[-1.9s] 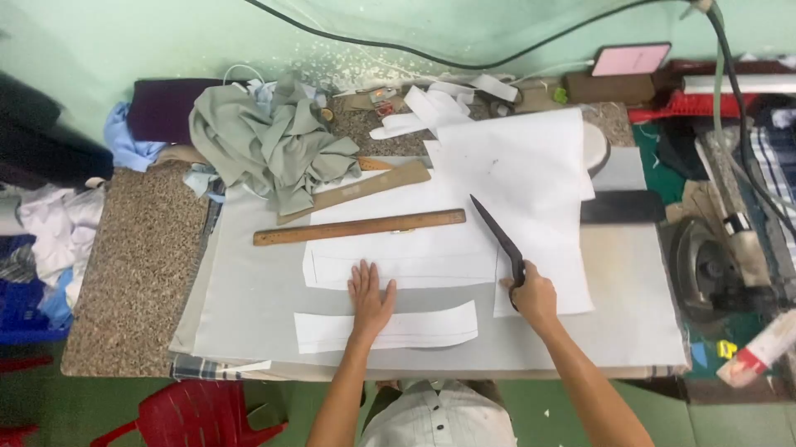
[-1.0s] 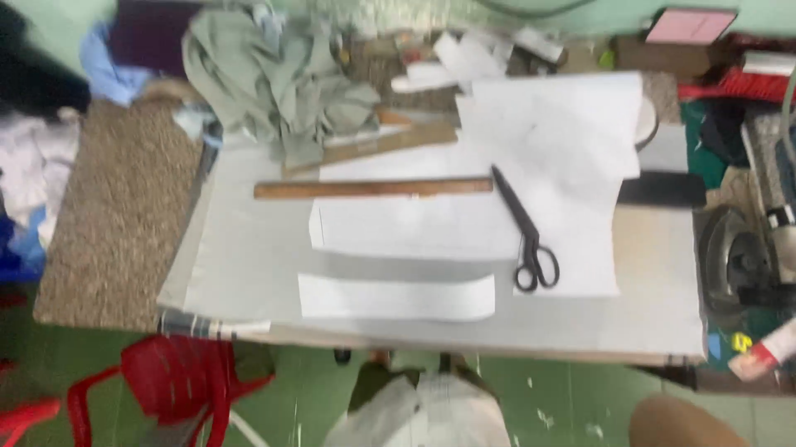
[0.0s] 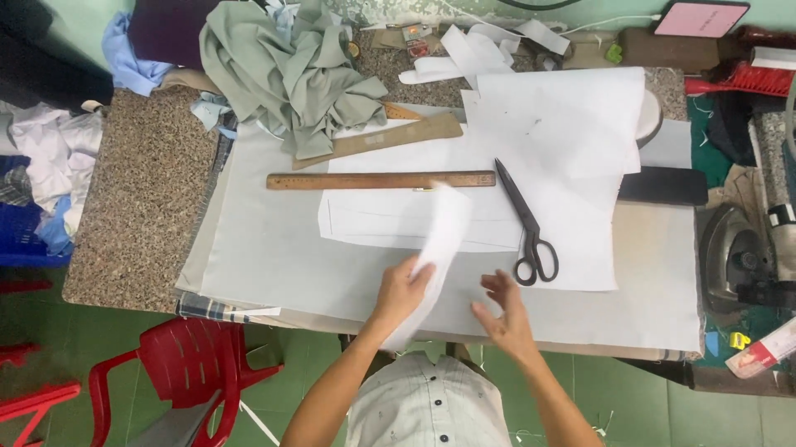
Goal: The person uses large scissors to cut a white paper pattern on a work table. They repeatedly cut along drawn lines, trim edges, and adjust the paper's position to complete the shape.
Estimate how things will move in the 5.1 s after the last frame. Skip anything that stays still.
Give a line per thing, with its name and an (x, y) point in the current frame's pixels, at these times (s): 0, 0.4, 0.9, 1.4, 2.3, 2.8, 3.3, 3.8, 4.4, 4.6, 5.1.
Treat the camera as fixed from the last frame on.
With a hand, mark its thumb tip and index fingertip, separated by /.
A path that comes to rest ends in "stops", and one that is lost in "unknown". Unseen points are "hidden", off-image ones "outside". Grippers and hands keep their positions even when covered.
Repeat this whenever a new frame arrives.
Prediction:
large black scissors: (529, 225) (529, 225) (527, 222) (528, 217) (574, 326) (525, 326) (524, 327) (525, 325) (527, 325) (526, 327) (499, 314)
curved white paper pattern piece: (432, 261) (380, 271) (382, 267) (383, 272) (401, 276) stops
left hand: (436, 267)/(431, 266) (328, 236)/(326, 231) (329, 279)/(306, 267) (447, 294)/(411, 282) (458, 312)/(429, 300) stops
right hand: (467, 305)/(497, 270) (436, 313)/(441, 300) (540, 267)/(541, 241) (544, 263)/(544, 227) (616, 350)/(612, 351) (560, 350)/(560, 354) (558, 350)/(555, 355) (560, 351)/(555, 348) (560, 353)/(557, 347) (556, 351)/(564, 357) (532, 338)/(535, 340)

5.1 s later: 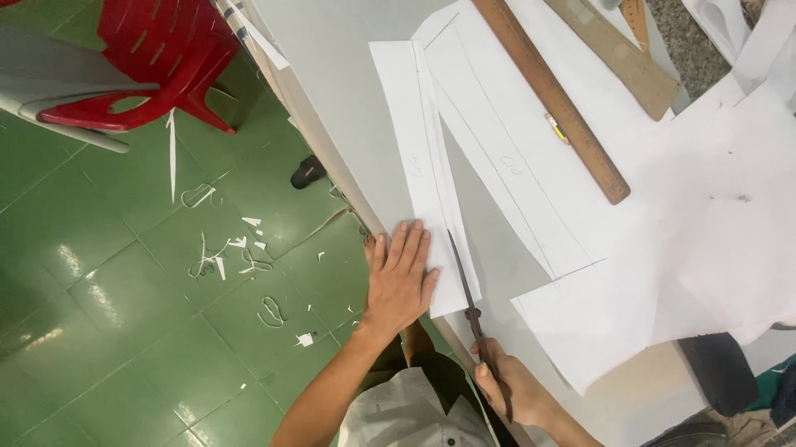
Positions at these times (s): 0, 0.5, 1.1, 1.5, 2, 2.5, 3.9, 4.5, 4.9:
large black scissors: (473, 314) (471, 312) (472, 300) (466, 283) (460, 263) (452, 247) (437, 199) (434, 176) (432, 173)
curved white paper pattern piece: (427, 176) (425, 177) (434, 204) (430, 201) (428, 199) (426, 196) (415, 181) stops
left hand: (438, 268)/(428, 231) (438, 269)/(428, 230) (426, 204)/(417, 157) (427, 203)/(416, 156) (424, 199)/(416, 156) (423, 198)/(415, 154) (406, 122)/(403, 81) stops
right hand: (477, 365)/(467, 360) (476, 359)/(465, 359) (469, 348)/(461, 347) (456, 329)/(457, 321) (459, 312)/(458, 313) (449, 291)/(448, 296) (425, 239)/(427, 263) (426, 220)/(429, 245) (423, 216)/(433, 242)

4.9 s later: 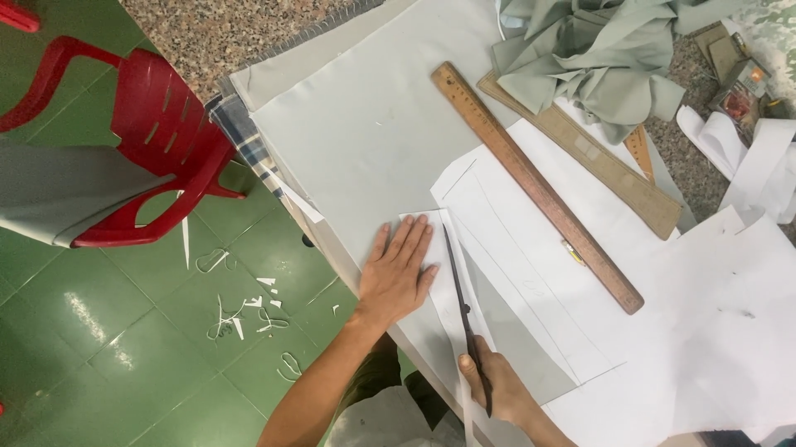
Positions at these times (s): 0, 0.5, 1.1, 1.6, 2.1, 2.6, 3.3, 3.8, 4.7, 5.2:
large black scissors: (464, 309) (461, 298) (484, 300) (651, 381) (644, 379) stops
curved white paper pattern piece: (450, 320) (450, 320) (456, 322) (458, 332) (423, 265) (429, 266) (429, 259) (509, 410) (463, 346) (460, 334)
thin white paper offcut: hidden hidden (476, 323) (476, 323) (476, 323) (485, 298) outside hidden hidden hidden
left hand: (437, 267)/(430, 225) (436, 266)/(430, 225) (442, 267)/(429, 223) (439, 259)/(422, 208) (426, 195)/(422, 136) (419, 257)/(420, 214) (435, 279)/(430, 226) (506, 366)/(505, 359) (425, 326)/(451, 320) (431, 408)/(465, 377)
right hand: (460, 356)/(468, 368) (460, 348)/(456, 348) (475, 351)/(479, 343) (604, 393)/(617, 393) (555, 389)/(580, 385) (491, 355)/(497, 357) outside outside/(519, 437) (466, 388)/(461, 369) (456, 409)/(479, 401)

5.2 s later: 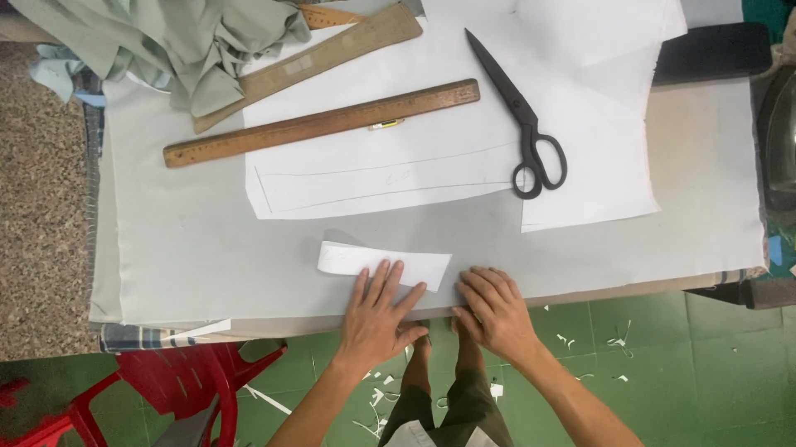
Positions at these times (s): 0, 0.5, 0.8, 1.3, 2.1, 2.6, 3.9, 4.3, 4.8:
left hand: (431, 331)/(426, 283) (430, 330)/(425, 280) (429, 328)/(424, 279) (430, 329)/(424, 279) (411, 316)/(396, 267) (410, 313)/(396, 267) (418, 295)/(394, 261) (422, 279)/(397, 254) (422, 278)/(397, 255)
right hand: (453, 308)/(456, 283) (440, 310)/(441, 278) (439, 310)/(440, 277) (440, 309)/(440, 277) (439, 309)/(438, 279) (440, 308)/(438, 279) (475, 295)/(442, 271) (477, 292)/(443, 269) (477, 288)/(445, 266)

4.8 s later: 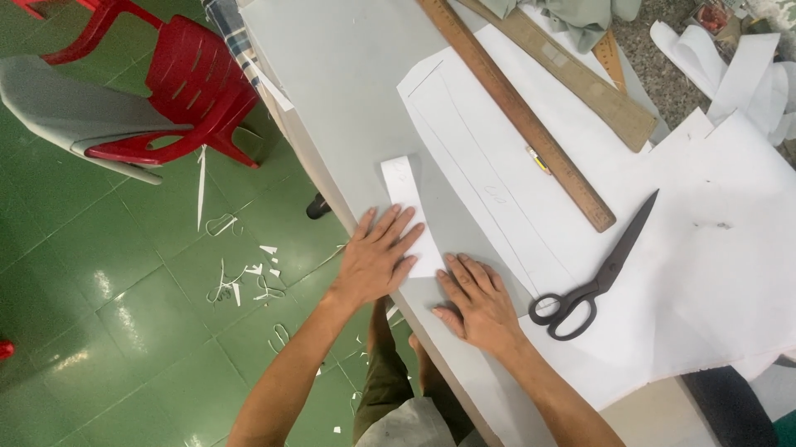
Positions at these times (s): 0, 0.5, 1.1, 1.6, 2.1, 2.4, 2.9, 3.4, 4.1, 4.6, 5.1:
large black scissors: (604, 273) (604, 273) (604, 273) (603, 273) (522, 328) (498, 368) (470, 334) (465, 327) (468, 330) (467, 329) (461, 312)
right hand: (432, 310)/(435, 273) (432, 308)/(436, 272) (434, 306)/(438, 273) (565, 320)/(599, 300) (531, 392)/(517, 371) (511, 420)/(506, 410) (480, 382)/(472, 385) (472, 377)/(467, 378) (472, 379)/(471, 383) (469, 377)/(473, 391) (470, 362)/(467, 365)

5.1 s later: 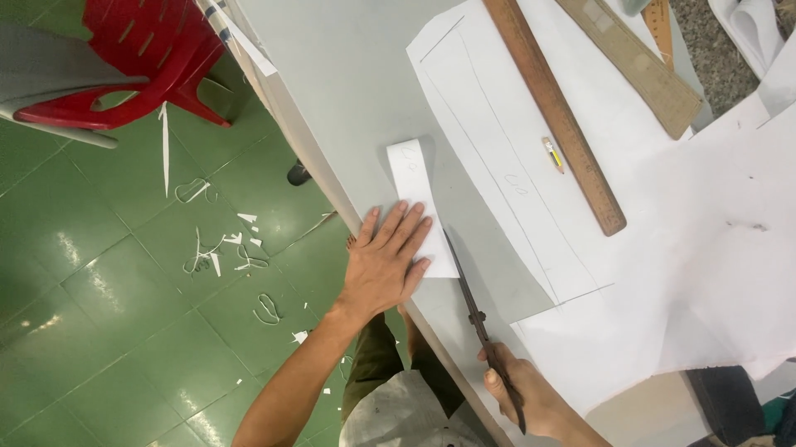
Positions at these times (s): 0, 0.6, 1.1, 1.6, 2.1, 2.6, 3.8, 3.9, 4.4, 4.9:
large black scissors: (476, 318) (473, 314) (487, 311) (637, 402) (599, 386) (618, 364) (558, 374) (557, 375) (582, 387) (490, 409)
curved white paper pattern piece: (419, 209) (419, 208) (419, 208) (436, 230) (743, 84) (732, 58) stops
large white paper sheet with drawn lines: (629, 223) (629, 223) (629, 223) (629, 223) (629, 223) (627, 243) (579, 263) stops
short yellow pencil: (553, 155) (553, 155) (553, 155) (553, 155) (553, 155) (553, 155) (553, 155) (553, 155) (463, 205) (536, 221)
left hand: (429, 257)/(431, 218) (430, 256)/(431, 217) (429, 257)/(429, 216) (458, 206)/(451, 194) (751, 71)/(728, 55) (467, 152)/(481, 102) (398, 166)/(419, 120) (397, 166)/(418, 120) (456, 215)/(454, 202) (544, 229)/(539, 220)
right hand: (486, 372)/(476, 366) (480, 367)/(474, 367) (487, 366)/(481, 359) (566, 411)/(568, 403) (524, 374)/(531, 378) (565, 350)/(601, 367) (499, 364)/(532, 382) (501, 366)/(533, 382) (509, 370)/(518, 375) (427, 421)/(419, 402)

